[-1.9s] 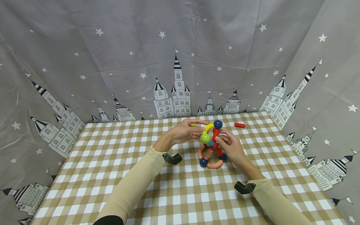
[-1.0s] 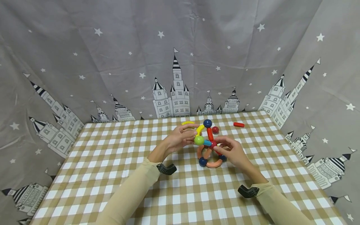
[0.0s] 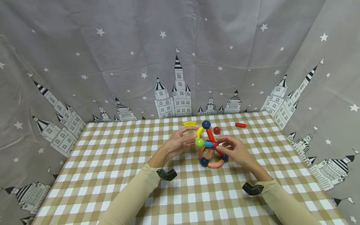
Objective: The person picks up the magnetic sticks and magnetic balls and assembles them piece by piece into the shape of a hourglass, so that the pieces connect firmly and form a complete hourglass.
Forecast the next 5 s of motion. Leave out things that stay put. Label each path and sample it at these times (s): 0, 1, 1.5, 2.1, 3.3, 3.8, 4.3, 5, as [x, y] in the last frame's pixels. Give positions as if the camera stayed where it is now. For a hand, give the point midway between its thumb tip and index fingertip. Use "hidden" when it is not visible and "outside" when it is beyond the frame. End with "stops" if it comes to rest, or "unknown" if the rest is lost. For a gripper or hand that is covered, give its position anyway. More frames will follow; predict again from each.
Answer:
straight red magnetic stick: [241, 125] [241, 125] [240, 125] [239, 125] [230, 131] [218, 138] stops
right hand: [210, 143] [230, 124] [232, 125] [231, 124] [222, 130] [212, 136] [211, 138] [214, 135]

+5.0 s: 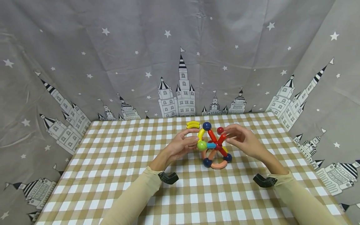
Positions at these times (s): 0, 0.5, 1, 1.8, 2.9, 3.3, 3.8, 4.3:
red magnetic ball: [220, 131] [220, 131] [220, 131] [222, 132] [230, 127] [229, 129] [226, 132] [224, 132]
right hand: [218, 135] [216, 130] [213, 129] [216, 132] [223, 128] [222, 130] [219, 133] [218, 134]

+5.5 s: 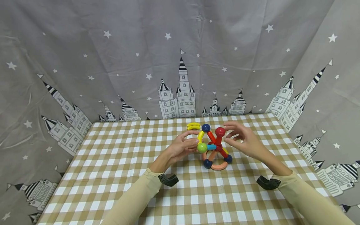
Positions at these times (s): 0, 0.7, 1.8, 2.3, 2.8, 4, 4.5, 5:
multicolored magnetic stick-and-ball structure: [215, 149] [215, 148] [210, 148] [198, 148] [185, 148] [171, 149] stops
straight red magnetic stick: [219, 141] [219, 141] [213, 141] [200, 140] [187, 140] [172, 141] stops
red magnetic ball: [220, 132] [220, 132] [214, 132] [200, 131] [186, 131] [171, 132] stops
left hand: [192, 136] [192, 136] [187, 136] [174, 136] [162, 137] [146, 139] stops
right hand: [217, 133] [219, 152] [214, 155] [202, 155] [191, 155] [177, 155] [183, 139] [185, 127]

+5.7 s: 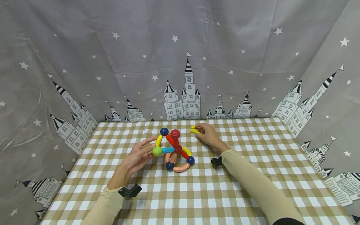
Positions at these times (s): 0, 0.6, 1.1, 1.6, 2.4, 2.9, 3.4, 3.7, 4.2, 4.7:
curved yellow magnetic stick: [196, 131] [194, 136] [195, 136] [195, 132] [190, 127] [180, 121] [177, 122] [177, 123] [176, 127] [176, 129]
right hand: [188, 131] [188, 135] [189, 136] [188, 133] [180, 126] [171, 120] [168, 120] [167, 121] [167, 124] [168, 125]

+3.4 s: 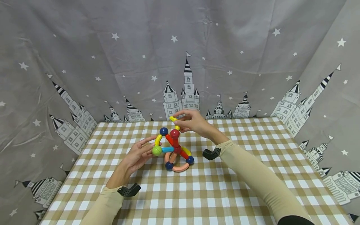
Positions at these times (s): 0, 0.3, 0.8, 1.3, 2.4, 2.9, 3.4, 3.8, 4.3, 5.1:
red magnetic ball: [174, 134] [174, 134] [176, 134] [178, 135] [186, 134] stops
right hand: [167, 120] [167, 121] [167, 123] [168, 125] [171, 125] [172, 125] [180, 119] [186, 119] [188, 123] [189, 127]

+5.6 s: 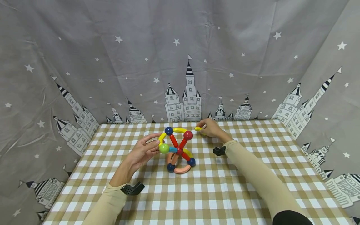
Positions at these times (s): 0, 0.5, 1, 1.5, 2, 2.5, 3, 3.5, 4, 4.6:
curved yellow magnetic stick: [199, 129] [201, 130] [205, 133] [203, 141] [198, 143] [195, 144] [187, 146] [186, 146] [185, 147] [183, 146]
right hand: [192, 129] [191, 128] [194, 131] [193, 138] [189, 141] [187, 142] [181, 142] [181, 144] [179, 145] [178, 144]

